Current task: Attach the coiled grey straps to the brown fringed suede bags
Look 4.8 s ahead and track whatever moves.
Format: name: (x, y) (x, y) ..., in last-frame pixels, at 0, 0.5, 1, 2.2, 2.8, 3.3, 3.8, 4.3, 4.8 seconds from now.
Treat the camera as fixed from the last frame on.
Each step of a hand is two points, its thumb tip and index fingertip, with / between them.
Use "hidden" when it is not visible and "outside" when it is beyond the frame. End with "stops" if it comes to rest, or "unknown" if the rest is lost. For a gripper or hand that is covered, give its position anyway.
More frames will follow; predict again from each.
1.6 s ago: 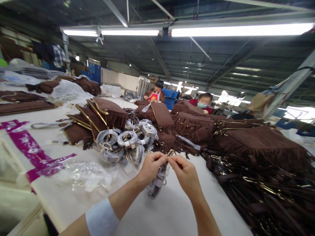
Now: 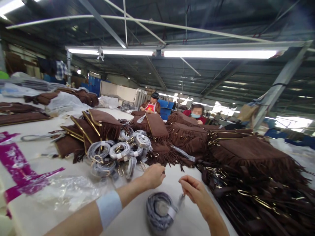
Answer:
coiled grey strap with gold clasps: (160, 211) (168, 207) (175, 203) outside outside outside outside outside outside
brown fringed suede bag: (157, 126) (165, 134) (177, 144) (207, 206) (175, 209) (188, 211) (190, 206) (187, 198) (188, 197)

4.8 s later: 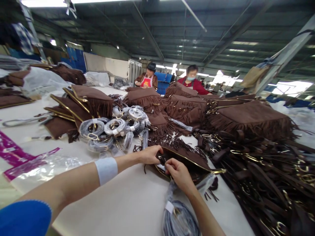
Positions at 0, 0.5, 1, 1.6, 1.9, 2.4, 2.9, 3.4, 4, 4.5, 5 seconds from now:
coiled grey strap with gold clasps: (180, 220) (182, 222) (176, 214) (174, 210) (174, 208) (172, 209) (173, 211) (174, 211) (172, 205) stops
brown fringed suede bag: (185, 162) (183, 160) (184, 156) (183, 158) (183, 157) (184, 159) (189, 161) (191, 160) stops
left hand: (158, 162)/(163, 155) (160, 152)/(159, 152) (164, 150)/(160, 150) (163, 150)/(160, 150) (163, 150)/(159, 149) (162, 154)/(162, 153) (161, 156)/(160, 156) (163, 151)/(163, 155) (172, 156)/(169, 151) (171, 157)/(171, 161) (169, 158)/(171, 162)
right hand: (166, 164)/(165, 168) (177, 169)/(175, 172) (167, 160)/(164, 163) (163, 157)/(162, 161) (163, 156)/(163, 159) (160, 157)/(161, 159) (163, 158)/(164, 160) (168, 155)/(169, 154) (175, 155)/(173, 154) (175, 156)/(173, 156) (173, 157)/(170, 158)

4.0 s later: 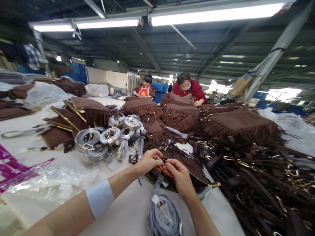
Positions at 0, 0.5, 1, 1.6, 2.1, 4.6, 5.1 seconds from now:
brown fringed suede bag: (183, 165) (183, 167) (184, 168) (181, 169) (177, 168) (172, 133) (90, 111)
left hand: (165, 164)/(163, 159) (164, 165)/(165, 169) (162, 166)/(164, 170) (163, 167)/(165, 171) (159, 172)/(165, 169) (149, 128)/(149, 129) (85, 104)/(83, 106)
right hand: (167, 163)/(166, 162) (167, 164)/(166, 164) (165, 165)/(164, 166) (167, 167)/(163, 166) outside/(166, 226) unknown

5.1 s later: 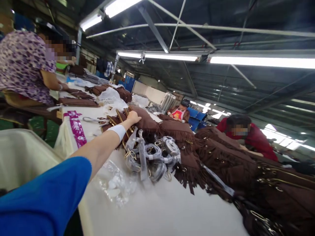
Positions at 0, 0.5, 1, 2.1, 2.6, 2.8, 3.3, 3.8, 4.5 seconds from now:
clear plastic bag of small pieces: (116, 184) (121, 185) (114, 184) (119, 186) (117, 180) (111, 170) (108, 171) stops
left hand: (144, 115)/(141, 115) (113, 180)/(123, 174) (123, 175)/(125, 174) (130, 193)/(139, 184) (125, 185)/(134, 186) (121, 177)/(127, 176) (168, 173)/(171, 179) (190, 218)/(182, 229) (179, 188)/(179, 192)

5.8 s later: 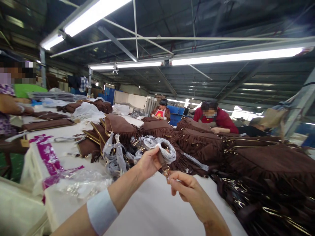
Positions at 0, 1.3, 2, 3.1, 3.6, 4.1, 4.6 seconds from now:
coiled grey strap with gold clasps: (165, 151) (154, 197) (158, 201) (181, 211) (183, 212) (186, 213) (185, 209)
brown fringed suede bag: (157, 127) (157, 127) (157, 127) (157, 127) (157, 126) (189, 168) (186, 169)
left hand: (160, 146)/(165, 149) (165, 167)/(164, 176) (172, 171)/(171, 176) (167, 186)/(164, 183) (173, 129)/(171, 128) (205, 184)/(216, 182) (163, 171)/(167, 169)
right hand: (171, 179)/(171, 188) (175, 173)/(174, 180) (172, 175)/(173, 185) (200, 188)/(200, 191) unknown

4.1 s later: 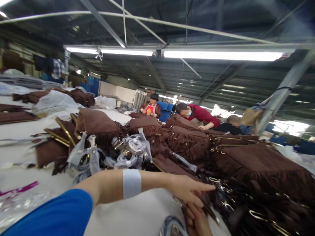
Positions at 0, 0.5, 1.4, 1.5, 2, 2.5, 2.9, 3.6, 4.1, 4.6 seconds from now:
coiled grey strap with gold clasps: (173, 227) (176, 225) outside outside outside hidden outside outside outside outside
brown fringed suede bag: (180, 176) (184, 180) outside outside outside outside outside outside outside outside
left hand: (198, 198)/(209, 194) (150, 178)/(155, 175) (149, 214)/(145, 214) (146, 208)/(142, 208) (144, 235)/(149, 215) (155, 198)/(153, 200) (152, 200)/(155, 199) (148, 209)/(152, 208) (152, 213)/(159, 211) (156, 216)/(160, 217)
right hand: (188, 199)/(188, 200) (196, 197)/(193, 192) outside outside outside outside (155, 223)/outside (153, 220)/(151, 226) (161, 219)/(161, 231) (158, 219)/(158, 232)

